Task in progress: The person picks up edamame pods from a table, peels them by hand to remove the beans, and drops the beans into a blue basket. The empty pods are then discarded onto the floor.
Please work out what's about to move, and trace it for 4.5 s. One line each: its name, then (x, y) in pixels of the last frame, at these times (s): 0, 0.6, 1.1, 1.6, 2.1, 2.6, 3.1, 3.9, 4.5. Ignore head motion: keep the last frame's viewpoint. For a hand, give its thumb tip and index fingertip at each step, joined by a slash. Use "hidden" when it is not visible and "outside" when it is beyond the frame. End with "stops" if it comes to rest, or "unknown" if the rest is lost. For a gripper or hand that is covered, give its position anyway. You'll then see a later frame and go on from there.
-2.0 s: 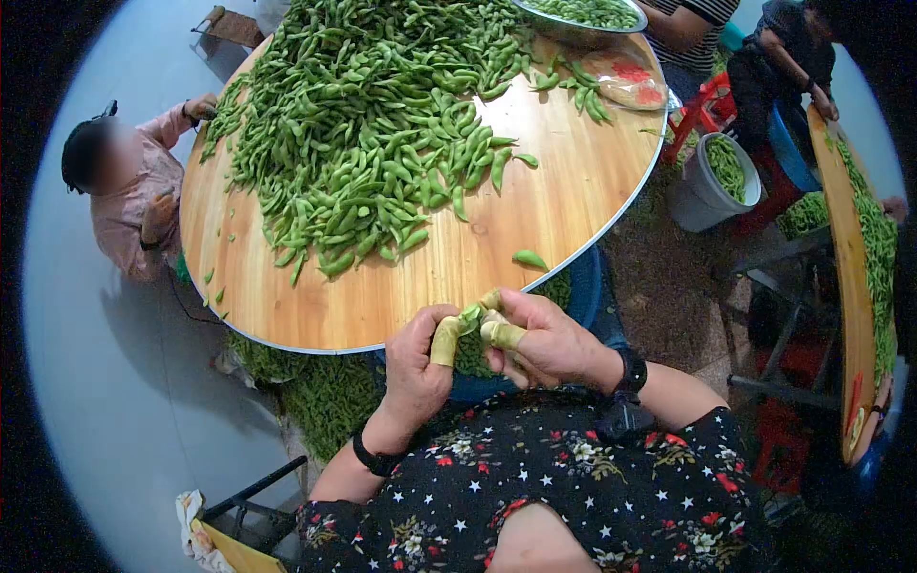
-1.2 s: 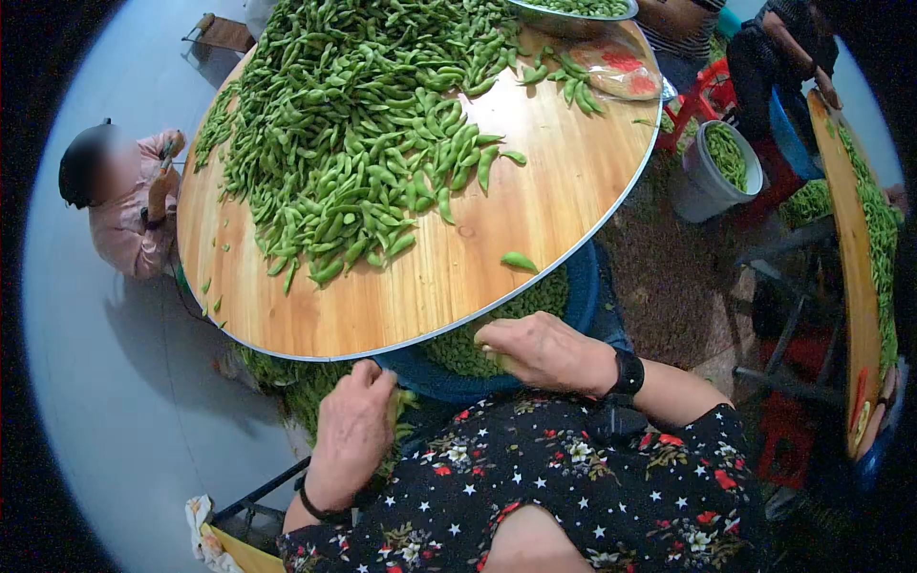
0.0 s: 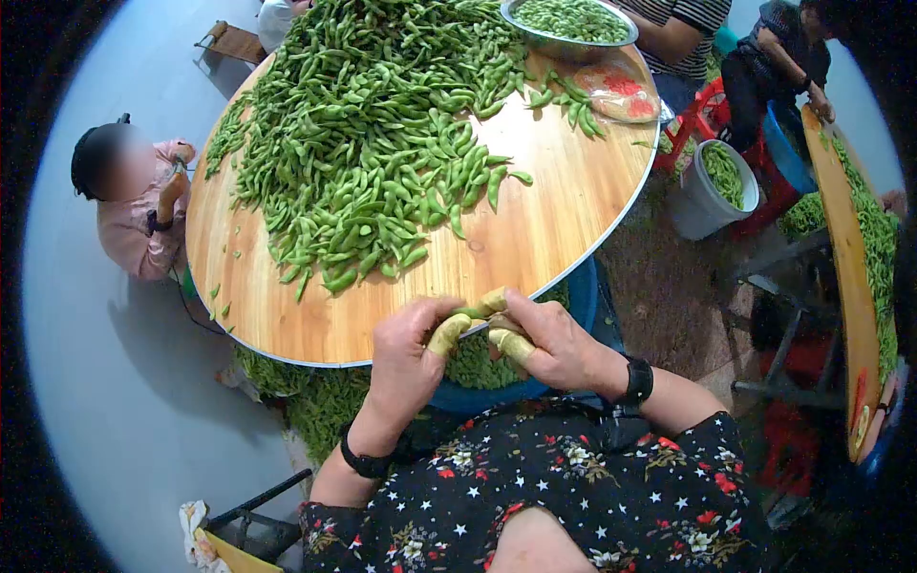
small peeling knife: (504, 324) (498, 330) (492, 335) (509, 342) (484, 347) (453, 269) (427, 203) (491, 142) (457, 284)
green edamame pod: (471, 311) (478, 359) (469, 341) (477, 346) (470, 362) hidden hidden hidden hidden
bunch of edamame pods: (370, 241) (370, 241) (370, 241) (370, 241) (370, 241) (370, 241) (398, 203) (405, 188) (405, 188)
left hand: (457, 324)/(455, 301) (459, 368)/(466, 354) (454, 359)/(460, 343) (467, 370)/(463, 350) (464, 383)/(459, 369) (312, 309)/(265, 248) (395, 235)/(351, 160) (357, 71)/(364, 65) (427, 294)/(433, 277)
right hand: (496, 337)/(488, 316) (485, 353)/(482, 364) (473, 353)/(470, 348) (488, 360)/(483, 343) (479, 361)/(467, 350) (504, 358)/(484, 345) (431, 213)/(410, 156) (478, 145)/(482, 142) (454, 287)/(450, 298)

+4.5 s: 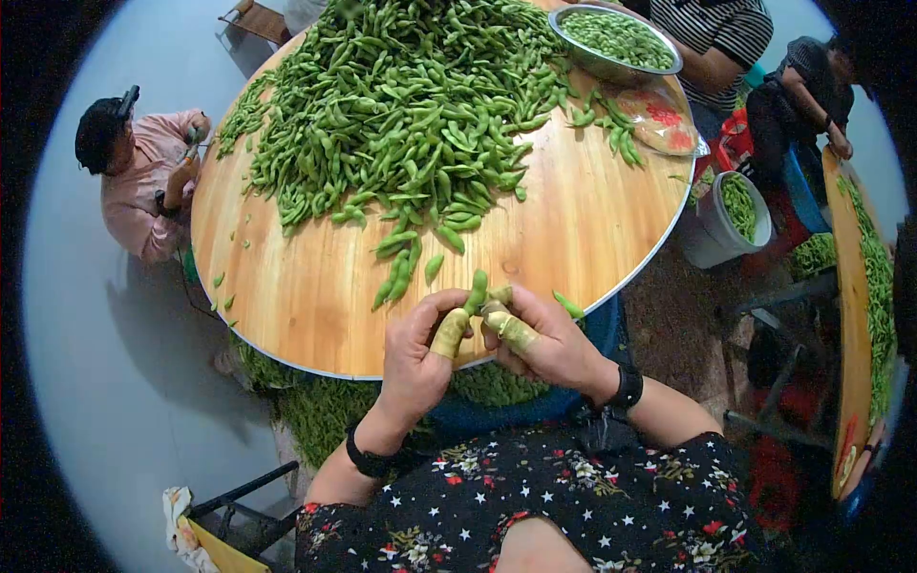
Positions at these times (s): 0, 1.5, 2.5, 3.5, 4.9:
small peeling knife: (496, 311) (533, 396) (538, 352) (533, 362) hidden
green edamame pod: (477, 291) (499, 356) (501, 378) (511, 367) hidden
left hand: (463, 318)/(470, 300) (490, 379)/(485, 363) (493, 407)/(491, 389) (490, 404)/(502, 370) (457, 426)/(458, 404)
right hand: (494, 315)/(485, 324) (516, 362)/(503, 369) (519, 363)/(517, 361) (509, 378)/(506, 378) (545, 379)/(544, 368)

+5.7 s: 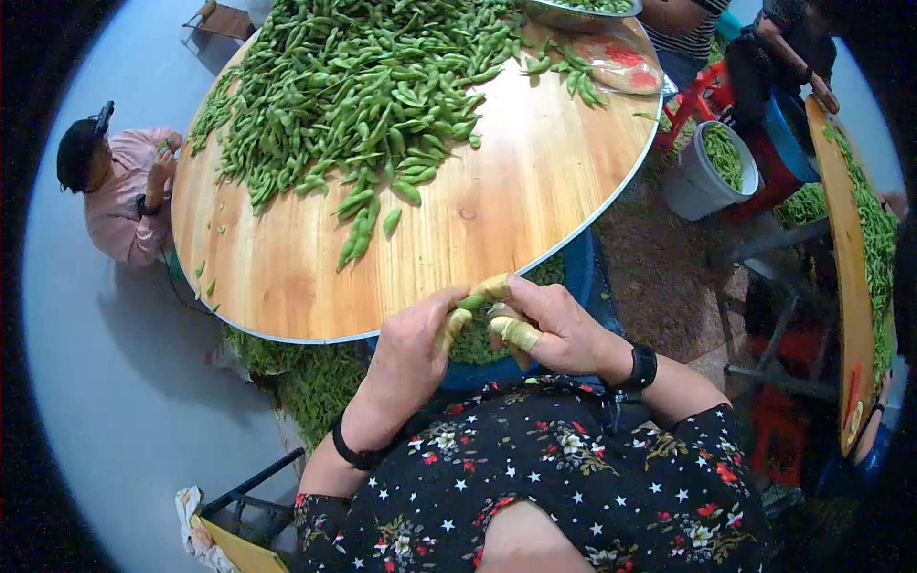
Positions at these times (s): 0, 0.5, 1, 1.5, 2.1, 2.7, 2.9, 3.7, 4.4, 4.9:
small peeling knife: (504, 312) (516, 341) (527, 368) (495, 342) (460, 323) (424, 304) (409, 271) (467, 309) (473, 313) (478, 322)
green edamame pod: (473, 302) (454, 339) (475, 374) (468, 359) hidden hidden hidden hidden hidden hidden
green edamame pod: hidden hidden hidden hidden hidden (330, 143) (386, 243) (450, 297) (451, 302) (461, 337)
left hand: (455, 322)/(464, 295) (442, 362)/(446, 339) (454, 389)/(465, 374) (449, 386)/(457, 363) (355, 382)/(343, 359) (333, 159)/(338, 141) (364, 252)/(364, 227) (436, 338)/(435, 290) (441, 330)/(438, 312) (456, 371)/(451, 337)
right hand: (499, 324)/(484, 302) (482, 350)/(473, 331) (481, 363)/(476, 378) (477, 363)/(484, 348) (468, 340)/(467, 328) (409, 323)/(405, 331) (400, 274)/(388, 274) (456, 315)/(436, 312) (463, 325)/(462, 328) (465, 344)/(460, 322)

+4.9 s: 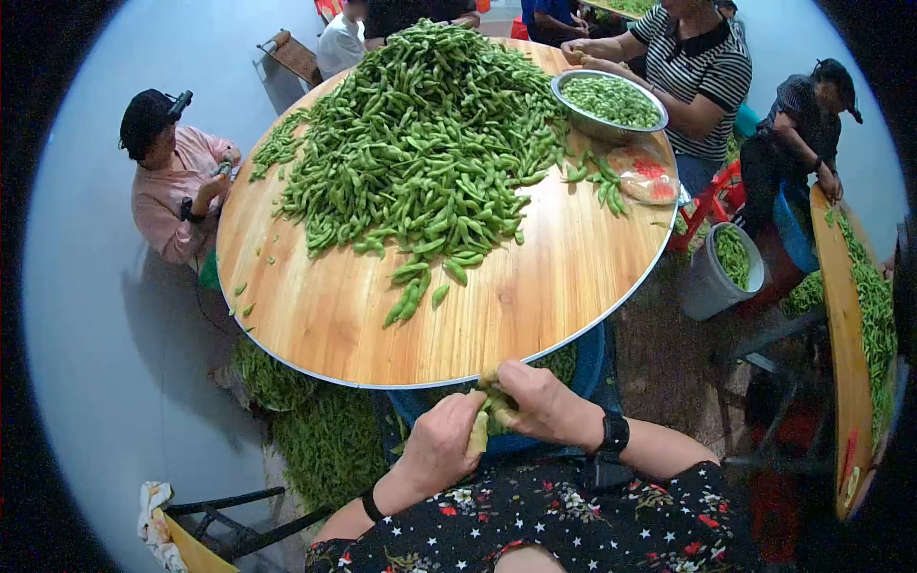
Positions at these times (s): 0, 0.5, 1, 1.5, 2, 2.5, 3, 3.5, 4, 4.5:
small peeling knife: (506, 387) (508, 394) (507, 412) (505, 431) (514, 404) (512, 389) (508, 411) (501, 378) (493, 341) (493, 346)
green edamame pod: (490, 397) (482, 402) (455, 385) (460, 393) (491, 419) (481, 416) hidden hidden hidden hidden
green edamame pod: hidden hidden hidden hidden hidden hidden hidden hidden (445, 296) (472, 332)
left hand: (481, 425)/(483, 395) (491, 409)/(490, 388) (463, 395)/(466, 388) (456, 406)/(454, 393) (477, 433)/(480, 419) (481, 427)/(478, 411) (482, 442)/(482, 440) (388, 372)/(381, 351) (429, 312)/(437, 285) (458, 355)/(466, 320)
right hand: (492, 404)/(491, 385) (498, 404)/(500, 390) (496, 402)/(486, 388) (497, 438)/(482, 442) (488, 429)/(490, 410) (485, 408)/(488, 403) (490, 432)/(499, 426) (494, 407)/(497, 397) (490, 349)/(472, 337) (490, 348)/(472, 344)

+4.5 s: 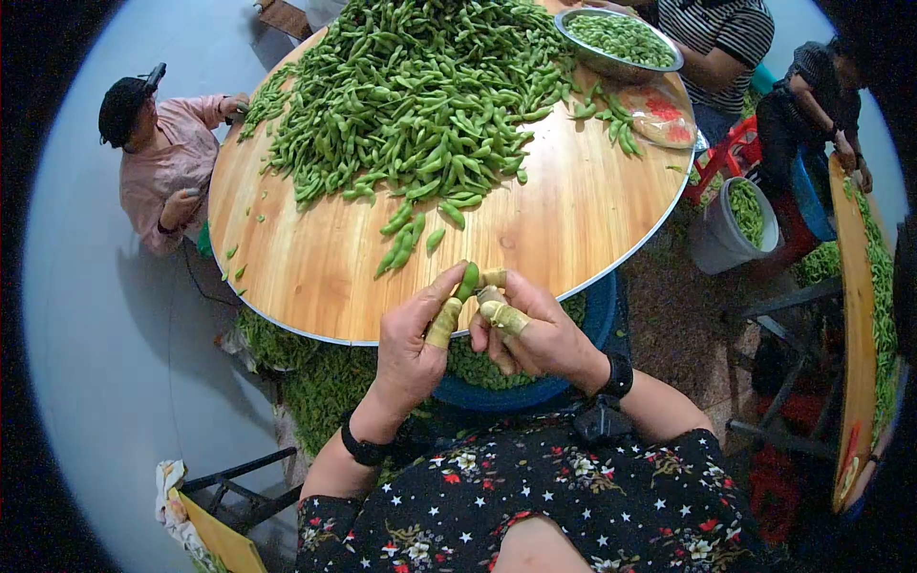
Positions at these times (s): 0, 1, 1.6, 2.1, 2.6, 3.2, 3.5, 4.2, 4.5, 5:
small peeling knife: (491, 298) (518, 359) (513, 303) (508, 319) (507, 309) (506, 298) (488, 280) (510, 339) (513, 350) (496, 310)
green edamame pod: (467, 282) (476, 301) (486, 318) (479, 309) hidden hidden hidden hidden hidden hidden
green edamame pod: hidden hidden hidden hidden hidden hidden (471, 264) (473, 305) stops
left hand: (453, 308)/(461, 268) (481, 328)/(467, 301) (472, 329)/(477, 312) (467, 341)/(461, 276) (351, 350)/(347, 310) (424, 204)/(423, 192) (458, 288)/(465, 258) (453, 322)/(472, 288) (456, 319)/(463, 291) (459, 323)/(466, 305)
right hand: (487, 301)/(468, 295) (490, 312)/(480, 320) (495, 310)/(498, 284) (488, 335)/(495, 317) (504, 350)/(487, 336) (504, 310)/(484, 299) (486, 286)/(469, 283) (490, 310)/(471, 306) (482, 316)/(469, 319) (487, 317)/(481, 323)

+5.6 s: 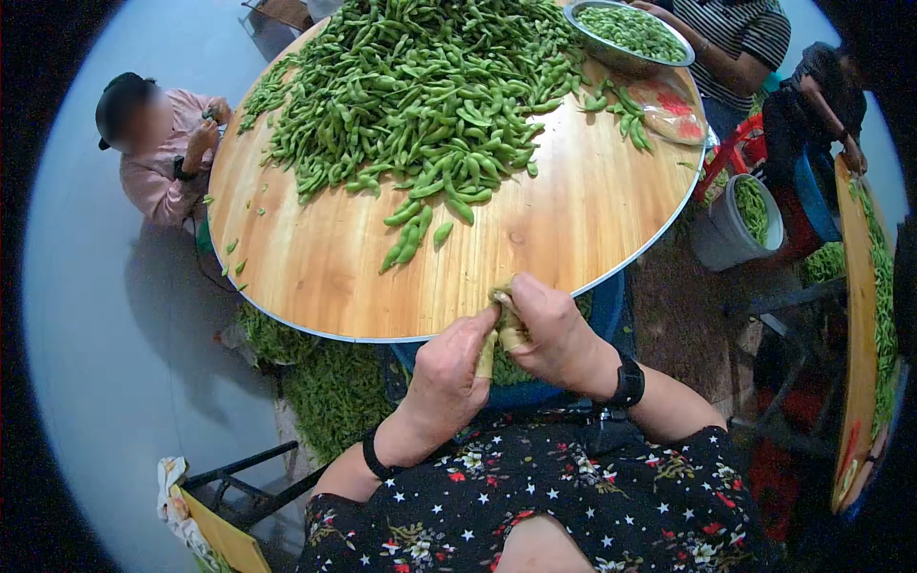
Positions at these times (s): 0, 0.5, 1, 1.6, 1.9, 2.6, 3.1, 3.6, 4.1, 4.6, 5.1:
small peeling knife: (507, 305) (508, 319) (509, 332) (488, 290) (493, 299) (532, 351) (538, 355) (527, 311) (537, 302) (525, 319) (521, 322)
green edamame pod: (497, 318) (366, 325) stops
green edamame pod: hidden hidden hidden (465, 277) (469, 285) (484, 314) (494, 323) (504, 305) (513, 306) (497, 340) (489, 323)
left hand: (478, 349)/(493, 307) (377, 250)/(383, 230) (395, 230)/(393, 218) (449, 288)/(453, 269) (453, 303)/(462, 267) (463, 319)/(488, 295) (480, 335)/(484, 304) (493, 325)/(491, 309) (503, 334)/(502, 310) (483, 355)/(492, 336) (485, 353)/(491, 334)
right hand: (503, 316)/(514, 307) (531, 348)/(523, 339) (510, 349)/(501, 330) (484, 297)/(471, 295) (490, 307)/(474, 301) (507, 313)/(489, 310) (512, 320)/(495, 326) (520, 314)/(519, 324) (523, 321)/(524, 297) (515, 339)/(524, 328) (497, 340)/(501, 328)

